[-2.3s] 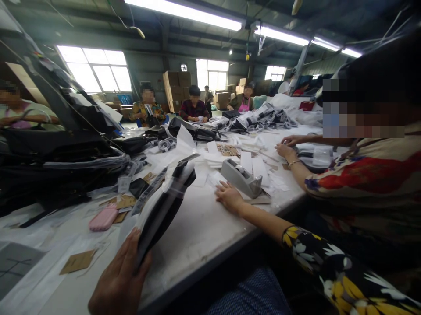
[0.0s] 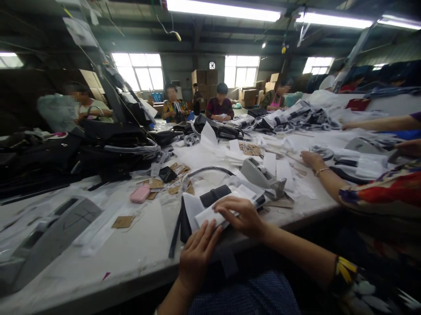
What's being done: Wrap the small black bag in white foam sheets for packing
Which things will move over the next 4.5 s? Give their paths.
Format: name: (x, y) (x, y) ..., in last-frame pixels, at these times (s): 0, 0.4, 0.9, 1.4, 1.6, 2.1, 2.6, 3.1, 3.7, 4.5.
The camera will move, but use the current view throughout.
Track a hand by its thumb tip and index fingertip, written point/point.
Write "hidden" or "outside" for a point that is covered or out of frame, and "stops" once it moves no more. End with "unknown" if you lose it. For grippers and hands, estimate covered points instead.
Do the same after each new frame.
small black bag in white foam wrap: (217, 208) (215, 213) (218, 214) (221, 212) (222, 210) (221, 211) (224, 211) (224, 212) (221, 209) (227, 209)
strip of clear tape: hidden (194, 185) (192, 188) (208, 213) (206, 205) (208, 209) (215, 218) (214, 218) (216, 221) (215, 215)
left hand: (212, 239)/(221, 228) (221, 244)/(232, 232) (220, 243)/(231, 230) (222, 244)/(230, 231) (220, 243)/(230, 230) (221, 244)/(229, 231) (217, 245)/(220, 235) (219, 244)/(223, 230) (217, 246)/(224, 232) (216, 241)/(221, 230)
right hand: (218, 212)/(213, 213) (194, 183)/(196, 182) (196, 185)/(196, 185) (221, 206)/(215, 210) (216, 221)/(204, 212) (214, 214)/(211, 216) (233, 233)/(225, 237) (237, 235)/(228, 237) (200, 211)/(203, 215) (219, 222)/(212, 214)

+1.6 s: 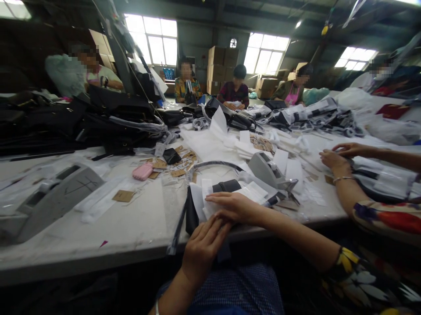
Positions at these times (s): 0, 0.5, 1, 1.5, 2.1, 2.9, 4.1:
strip of clear tape: (209, 194) (210, 199) (216, 209) (216, 208) (216, 211) (217, 205) (215, 204)
left hand: (219, 234)/(231, 223) (219, 235)/(230, 224) (214, 234)/(220, 226) (217, 234)/(223, 222) (215, 235)/(224, 224) (214, 231)/(222, 221) (216, 230)/(219, 217)
right hand: (218, 211)/(206, 201) (216, 205)/(213, 206) (233, 227)/(225, 230) (238, 230)/(229, 230) (201, 199)/(203, 203) (220, 213)/(214, 204) (223, 223)/(219, 218)

